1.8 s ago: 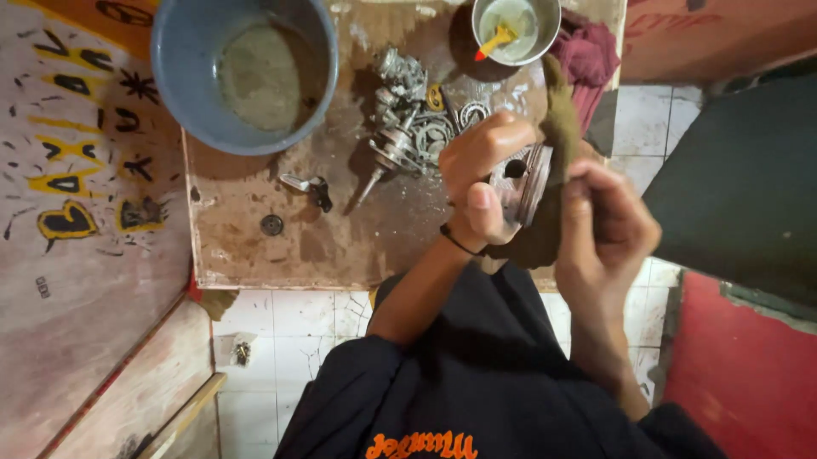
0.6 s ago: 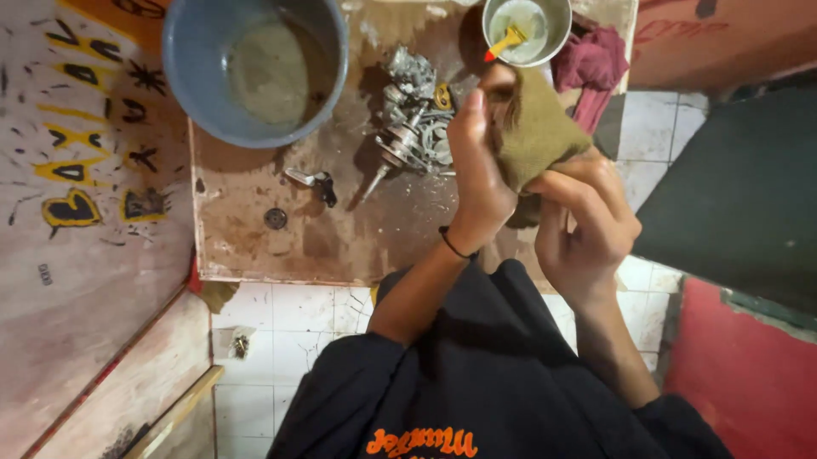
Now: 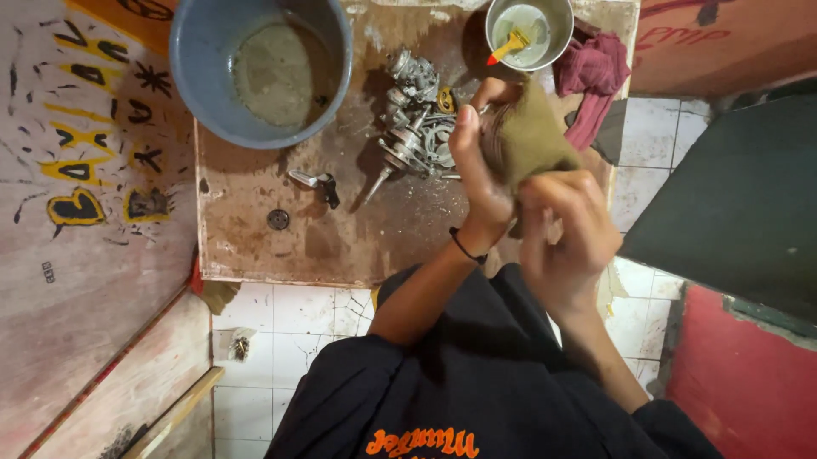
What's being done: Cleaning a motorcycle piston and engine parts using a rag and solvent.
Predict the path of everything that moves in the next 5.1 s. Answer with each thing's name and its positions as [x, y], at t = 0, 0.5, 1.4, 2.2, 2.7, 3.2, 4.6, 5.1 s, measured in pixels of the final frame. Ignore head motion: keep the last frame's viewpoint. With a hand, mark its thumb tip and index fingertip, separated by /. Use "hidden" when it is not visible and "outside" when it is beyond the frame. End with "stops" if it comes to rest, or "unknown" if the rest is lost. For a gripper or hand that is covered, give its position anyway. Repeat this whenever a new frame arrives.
silver metal piston: [495, 143] [493, 131] [503, 146] [523, 152] [525, 148] hidden [557, 137] [557, 137]
olive green rag: [534, 138] [530, 126] [537, 132] [574, 155] [575, 151] [553, 94] [564, 101] [561, 84]
left hand: [456, 111]/[505, 96] [459, 110]/[510, 105] [453, 121]/[493, 90] [469, 134]/[527, 123] [490, 135]/[542, 118] [541, 110]/[553, 98] [540, 102]/[557, 91] [558, 99]/[561, 110]
right hand: [538, 189]/[534, 186] [546, 178]/[545, 177] [550, 180]/[551, 176] [562, 200]/[563, 200] [558, 200]/[564, 203] [581, 125]/[583, 71] [557, 163]/[581, 97] [589, 105]/[574, 98]

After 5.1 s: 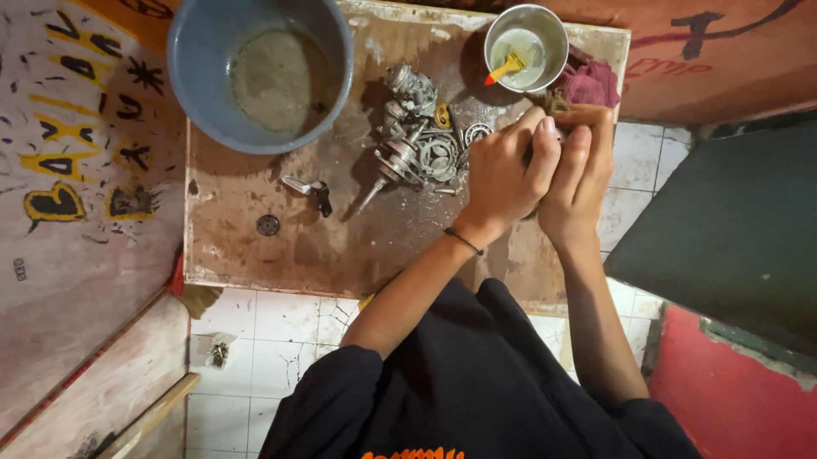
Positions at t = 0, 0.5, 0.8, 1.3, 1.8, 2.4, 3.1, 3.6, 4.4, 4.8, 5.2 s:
silver metal piston: [546, 155] [546, 154] [550, 164] [563, 180] [565, 173] [547, 169] [531, 165] [588, 154] [508, 173] hidden hidden
olive green rag: [551, 105] [555, 193] [620, 135] [586, 159] [664, 193] [559, 149] [543, 169] [564, 196] [521, 202] [510, 158] [525, 148]
left hand: [549, 119]/[551, 129] [537, 139]/[542, 122] [541, 147]/[546, 130] [573, 176]/[564, 142] [569, 176]/[571, 129] [553, 160]/[556, 146] [533, 137]/[534, 146] [572, 163]/[539, 114] [475, 102]/[525, 110] [480, 104]/[501, 115] [480, 113]/[471, 104]
right hand: [578, 126]/[563, 119] [593, 125]/[568, 125] [651, 154]/[632, 113] [579, 202]/[570, 185] [709, 219]/[680, 179] [592, 167]/[578, 113] [538, 171]/[558, 127] [650, 152]/[600, 124] [531, 184]/[540, 158] [507, 211]/[509, 167] [533, 216]/[537, 139]

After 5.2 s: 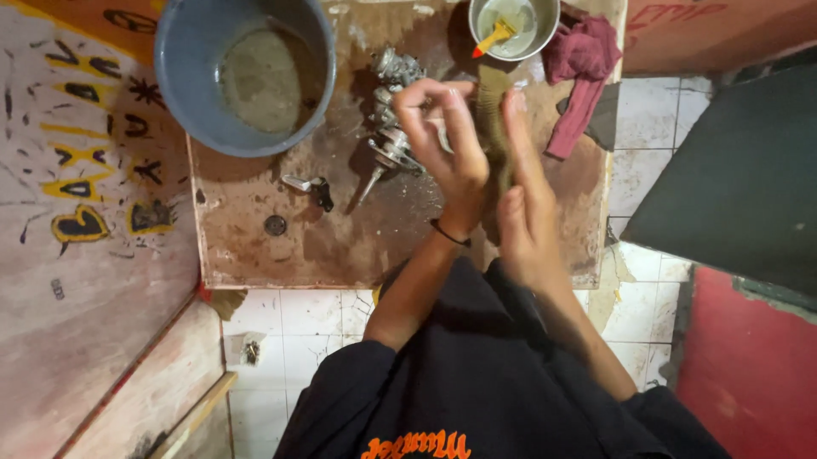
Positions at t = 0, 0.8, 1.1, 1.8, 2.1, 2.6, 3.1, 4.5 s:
silver metal piston: hidden [493, 140] [489, 150] [480, 134] [483, 113] [482, 122] hidden [457, 131]
olive green rag: [493, 128] [507, 124] [500, 105] [520, 134] [534, 137] [528, 166] [483, 151] [539, 182]
left hand: [450, 96]/[441, 87] [459, 112]/[449, 104] [432, 120]/[440, 109] [445, 90]/[469, 98] [448, 95]/[490, 95] [438, 94]/[478, 108] [488, 116]/[488, 111] [407, 89]/[462, 111]
right hand: [505, 197]/[508, 117] [522, 171]/[516, 90] [522, 178]/[506, 97] [506, 153]/[510, 128] [568, 137]/[552, 123] [482, 196]/[491, 145] [487, 197]/[515, 104] [549, 158]/[542, 151]

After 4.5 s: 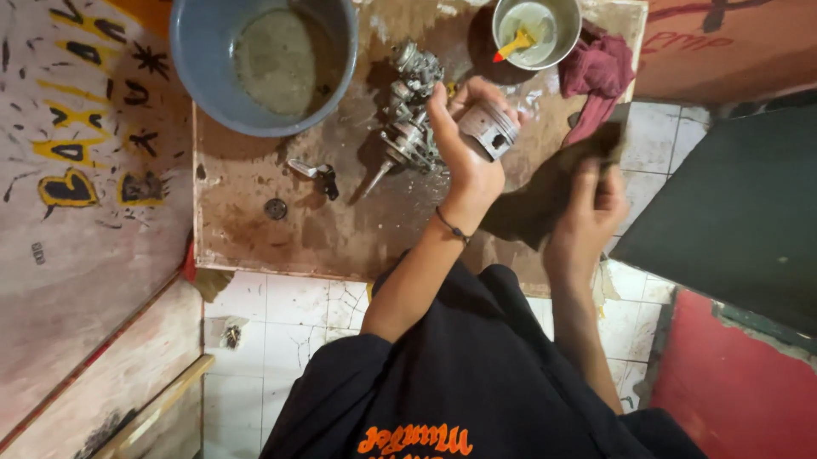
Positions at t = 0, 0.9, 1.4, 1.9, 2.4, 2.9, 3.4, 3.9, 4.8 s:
silver metal piston: [488, 129] [513, 127] [503, 131] [496, 135] [503, 122] [498, 121] [499, 134] [527, 154] [508, 103]
olive green rag: [562, 189] [532, 145] [552, 166] [559, 132] [589, 128] [520, 120] [545, 188] [549, 162] [564, 114]
left hand: [442, 81]/[496, 108] [513, 103]/[518, 107] [541, 133]/[551, 121] [460, 99]/[514, 106] [481, 81]/[513, 87] [456, 63]/[502, 103] [462, 64]/[512, 117] [547, 46]/[596, 72] [431, 40]/[519, 63]
right hand: [576, 165]/[568, 158] [545, 153]/[558, 100] [556, 174]/[538, 159] [553, 147]/[556, 136] [598, 143]/[608, 116] [512, 158]/[517, 128] [574, 176]/[561, 147] [543, 185]/[547, 149] [542, 158]/[554, 104]

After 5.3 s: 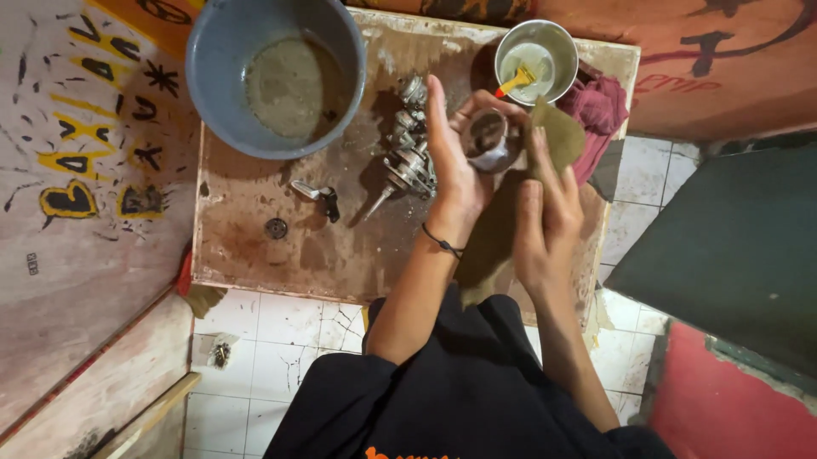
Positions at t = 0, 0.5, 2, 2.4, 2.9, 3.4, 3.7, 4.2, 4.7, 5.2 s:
silver metal piston: [490, 140] [485, 137] [479, 146] [506, 153] [506, 150] [497, 154] [516, 153] [541, 168] [509, 155] [515, 162]
olive green rag: [543, 150] [580, 154] [548, 171] [553, 149] [568, 172] [517, 147] [534, 162] [557, 169] [527, 157] [521, 185]
left hand: [428, 82]/[495, 111] [425, 87]/[477, 108] [442, 97]/[479, 118] [470, 100]/[508, 122] [461, 101]/[502, 121] [468, 90]/[504, 107] [500, 103]/[519, 142] [528, 121]/[544, 151] [497, 105]/[517, 133] [515, 104]/[520, 145]
right hand: [528, 181]/[536, 135] [583, 183]/[573, 159] [551, 190]/[532, 149] [569, 153]/[549, 134] [587, 145]/[615, 136] [528, 186]/[523, 153] [509, 214]/[516, 200] [529, 196]/[527, 184] [517, 192]/[521, 172] [514, 206]/[505, 178]

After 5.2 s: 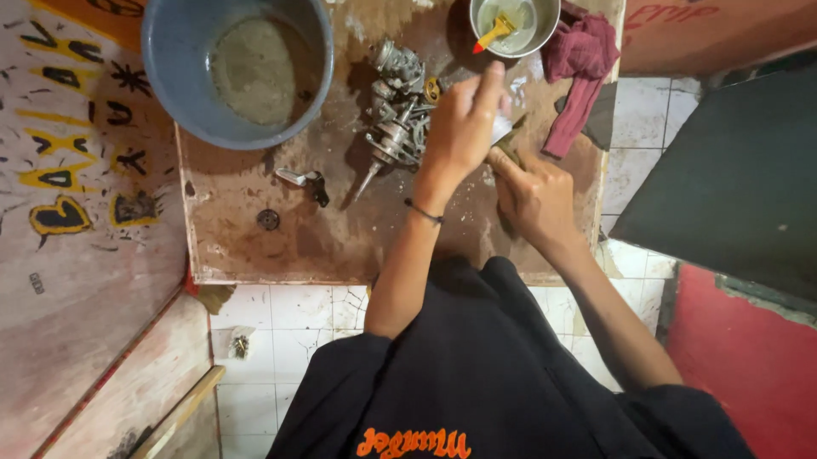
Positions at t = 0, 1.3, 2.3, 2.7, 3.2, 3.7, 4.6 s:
silver metal piston: [499, 129] [507, 131] [513, 124] [475, 123] [503, 142] [493, 149] [497, 136]
olive green rag: [509, 153] [530, 235] [504, 161] [556, 220] [592, 159] [606, 146] [581, 126]
left hand: [492, 66]/[503, 110] [478, 103]/[514, 104] [457, 69]/[505, 92] [416, 64]/[471, 87] [447, 79]/[499, 108] [431, 74]/[498, 115] [434, 85]/[495, 102]
right hand: [504, 176]/[491, 147] [530, 192]/[512, 150] [498, 203]/[490, 152] [599, 211]/[594, 197] [672, 157]/[627, 126] [629, 169]/[644, 124] [584, 165]/[657, 147]

